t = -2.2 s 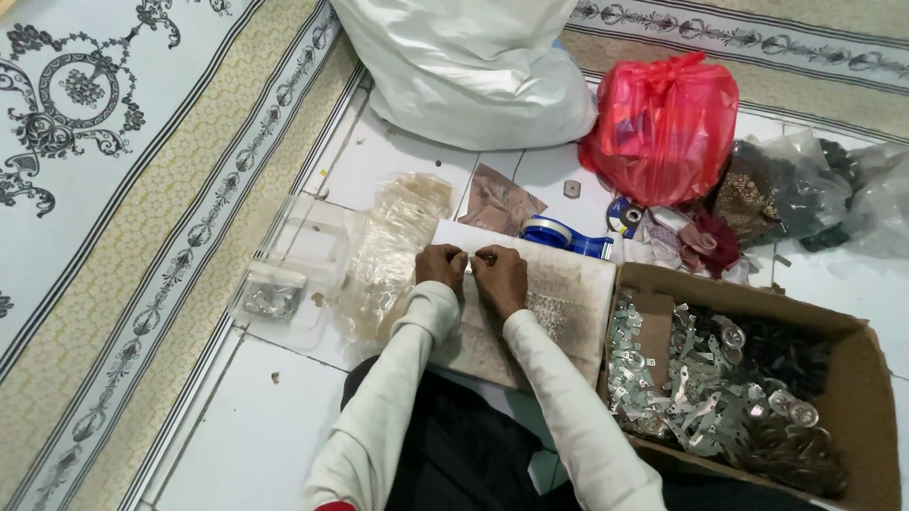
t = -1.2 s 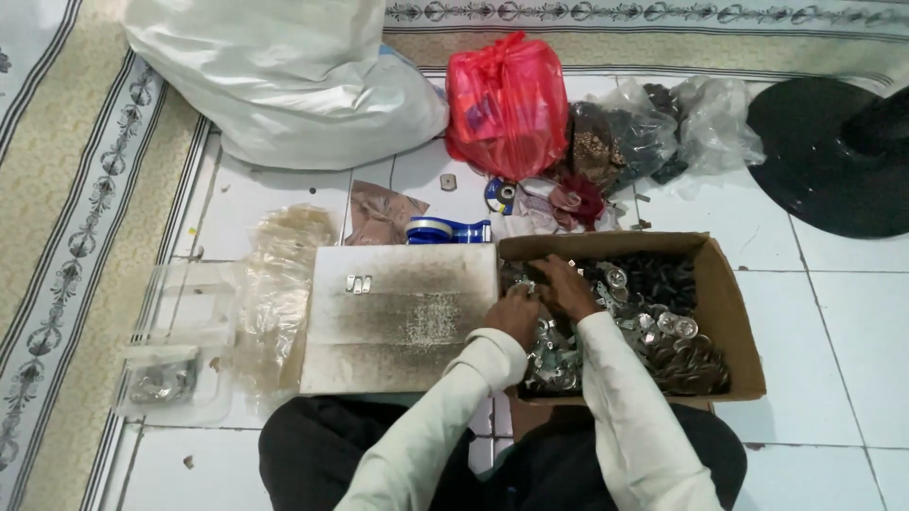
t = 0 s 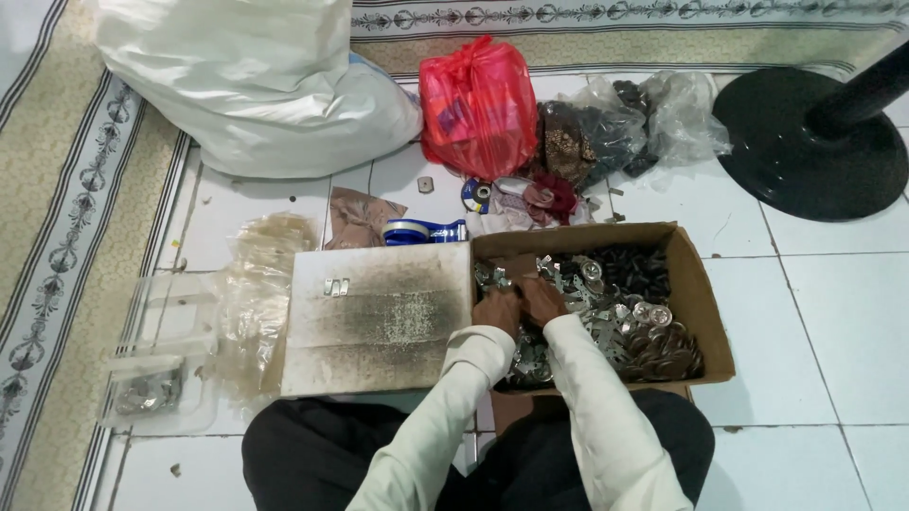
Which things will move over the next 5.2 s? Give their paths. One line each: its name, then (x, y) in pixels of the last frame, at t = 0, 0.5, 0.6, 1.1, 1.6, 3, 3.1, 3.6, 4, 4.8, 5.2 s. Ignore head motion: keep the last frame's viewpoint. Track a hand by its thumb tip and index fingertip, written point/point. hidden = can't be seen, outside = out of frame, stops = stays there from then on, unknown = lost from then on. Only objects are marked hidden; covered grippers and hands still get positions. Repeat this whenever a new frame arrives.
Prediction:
small silver metal clip: hidden (490, 288) (478, 291) (360, 296) (345, 286) (353, 293) stops
small silver metal clip: hidden (505, 292) (497, 290) (395, 290) (364, 281) stops
left hand: (507, 307)/(505, 314) (491, 293)/(486, 290) (483, 300)/(475, 295) (366, 304)/(359, 299) (354, 295)/(347, 289) (405, 315)/(403, 310) (472, 312)/(474, 301) (503, 288)/(503, 293) (500, 287)/(500, 292) (516, 288)/(516, 282) (502, 291)/(499, 285)
right hand: (517, 292)/(518, 292) (512, 297)/(517, 289) (501, 300)/(505, 294) (396, 296)/(401, 288) (367, 285)/(371, 277) (484, 264)/(485, 252) (521, 289)/(515, 276) (521, 307)/(517, 288) (519, 297)/(507, 284) (524, 293)/(527, 284) (509, 296)/(512, 286)

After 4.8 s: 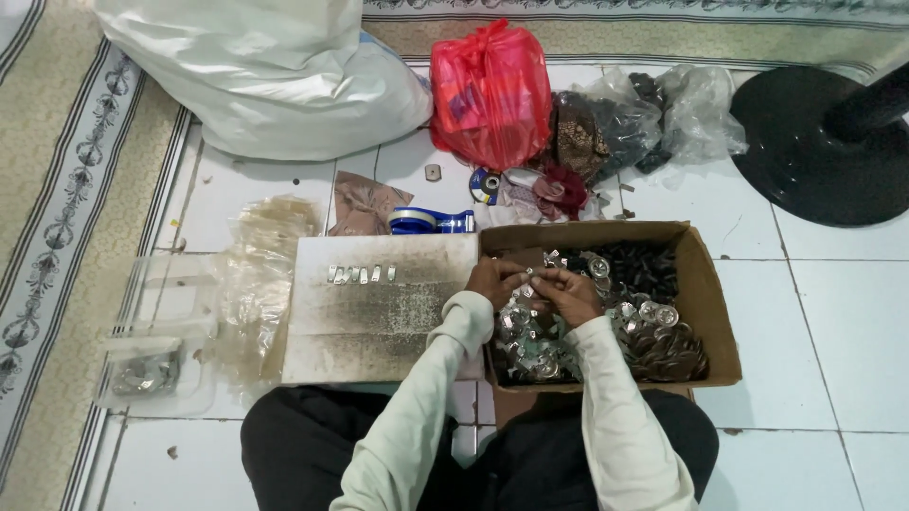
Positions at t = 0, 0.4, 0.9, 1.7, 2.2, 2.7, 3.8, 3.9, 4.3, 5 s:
small silver metal clip: (523, 277) (512, 277) (397, 276) (411, 275) (425, 273) (419, 276) (423, 280) (423, 281) (423, 280) (406, 275)
small silver metal clip: (531, 273) (521, 275) (431, 271) (429, 275) (438, 274) (445, 275) (434, 275) (434, 277) (432, 279) (416, 276)
left hand: (526, 278)/(526, 272) (512, 280)/(510, 274) (395, 276)/(394, 269) (408, 274)/(410, 272) (423, 274)/(419, 267) (412, 283)/(418, 276) (417, 288)/(412, 293) (415, 287)/(411, 293) (425, 287)/(415, 289) (399, 295)/(395, 298)
right hand: (534, 283)/(537, 275) (519, 285)/(522, 275) (433, 281)/(433, 269) (429, 282)/(431, 274) (436, 281)/(433, 263) (443, 282)/(442, 270) (433, 289)/(425, 271) stops

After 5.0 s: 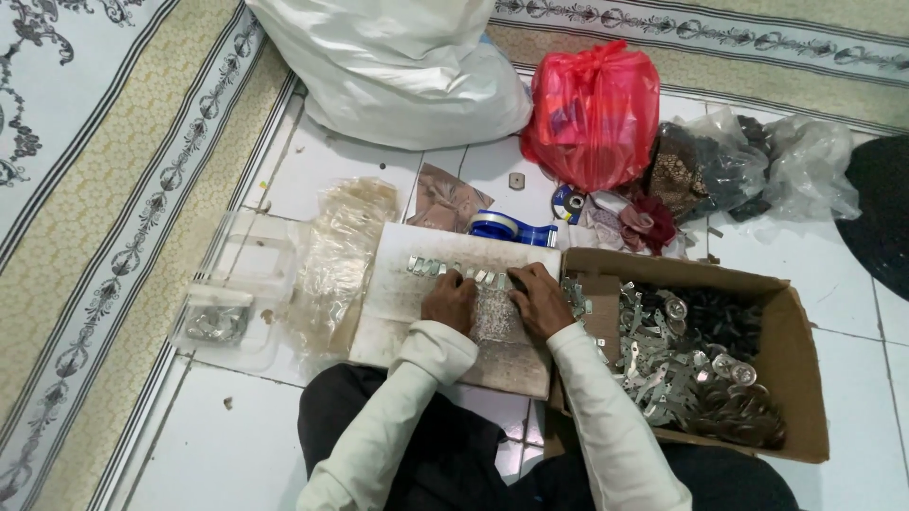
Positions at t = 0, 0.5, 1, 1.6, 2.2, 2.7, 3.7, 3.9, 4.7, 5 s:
left hand: (470, 292)/(466, 295) (488, 293)/(486, 294) (574, 317)/(576, 310) (579, 306)/(583, 291) (600, 317)/(594, 294) (587, 304)/(591, 295) (589, 305)/(588, 295) (584, 297)/(586, 292) stops
right hand: (511, 293)/(507, 271) (565, 267)/(569, 245) (597, 328)/(571, 300) (588, 306)/(584, 301) (600, 303)/(600, 301) (600, 305)/(600, 296) (596, 299)/(596, 299) (593, 302)/(595, 302) (601, 305)/(604, 289) (600, 306)/(603, 288)

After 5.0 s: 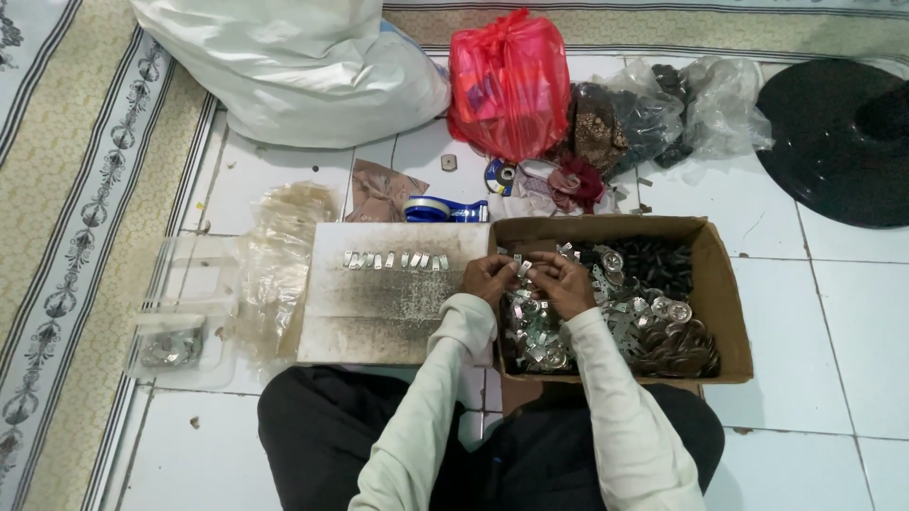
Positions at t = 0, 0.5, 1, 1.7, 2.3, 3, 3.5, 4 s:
small silver metal clip: hidden hidden hidden (519, 262) (506, 280) (501, 279) (406, 292) (365, 282)
small silver metal clip: hidden hidden hidden (549, 257) (517, 282) (524, 276) (426, 295) (373, 284)
left hand: (516, 264)/(517, 264) (519, 267)/(518, 266) (514, 266)/(514, 265) (515, 259)/(517, 258) (500, 280)/(498, 276) (497, 281)/(500, 279) (399, 296)/(396, 294) (356, 286)/(354, 282)
right hand: (530, 274)/(532, 256) (526, 275)/(531, 264) (533, 274)/(533, 260) (543, 260)/(544, 262) (508, 286)/(514, 281) (518, 277)/(521, 278) (416, 309)/(419, 294) (355, 290)/(364, 282)

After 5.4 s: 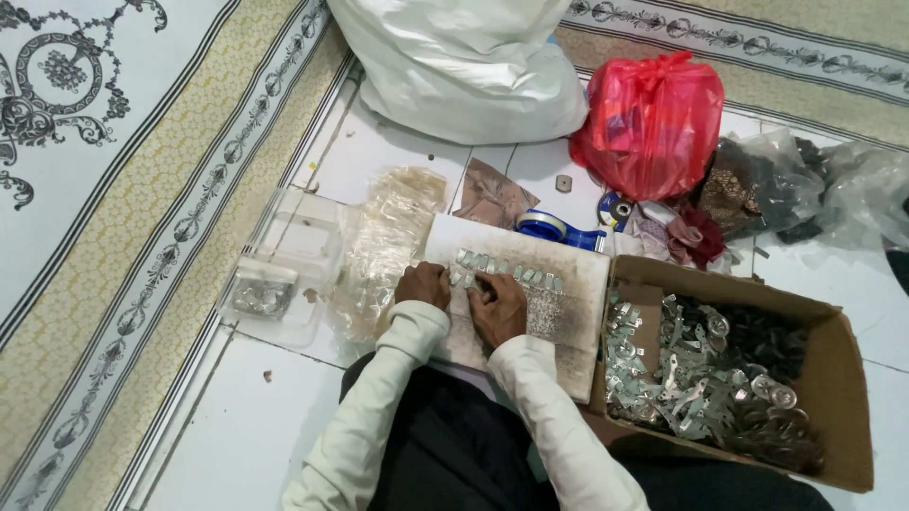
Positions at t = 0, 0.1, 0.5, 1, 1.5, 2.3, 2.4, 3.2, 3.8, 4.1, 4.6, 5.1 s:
left hand: (447, 274)/(444, 280) (447, 274)/(444, 281) (448, 276)/(443, 275) (450, 280)/(451, 277) (460, 284)/(456, 276) (608, 323)/(603, 326) (608, 323)/(604, 325) (635, 311)/(636, 307) (648, 311)/(648, 306) (643, 304)/(646, 302) (638, 311)/(637, 297) (642, 306)/(640, 294)
right hand: (467, 294)/(475, 278) (467, 294)/(475, 278) (468, 293)/(474, 278) (466, 291)/(473, 276) (489, 295)/(492, 282) (638, 323)/(628, 317) (641, 322)/(632, 319) (654, 313)/(650, 307) (663, 315)/(662, 305) (658, 316)/(660, 302) (662, 311)/(669, 300) (637, 326)/(637, 333)

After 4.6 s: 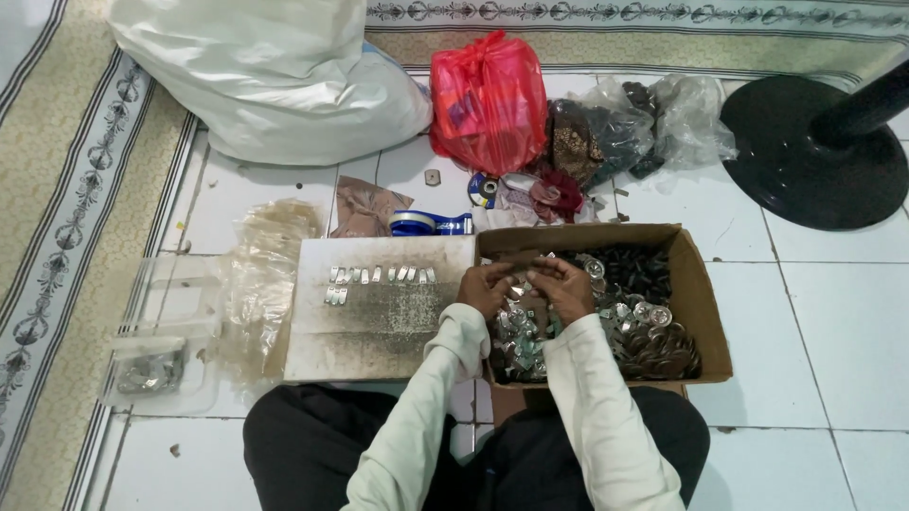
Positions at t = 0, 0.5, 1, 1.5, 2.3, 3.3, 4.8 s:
small silver metal clip: (508, 277) (500, 270) (505, 274) (504, 272) (418, 319) (369, 292) (353, 292)
small silver metal clip: hidden hidden hidden (514, 271) (433, 318) (380, 289) (362, 293)
left hand: (509, 280)/(509, 266) (507, 274)/(506, 264) (503, 273)/(502, 264) (504, 272)/(504, 266) (402, 324)/(403, 314) (354, 300)/(349, 295) (509, 302)/(503, 307)
right hand: (527, 274)/(534, 261) (528, 292)/(529, 299) (522, 293)/(518, 289) (509, 278)/(510, 275) (406, 327)/(410, 319) (362, 300)/(360, 283) (522, 294)/(520, 288)

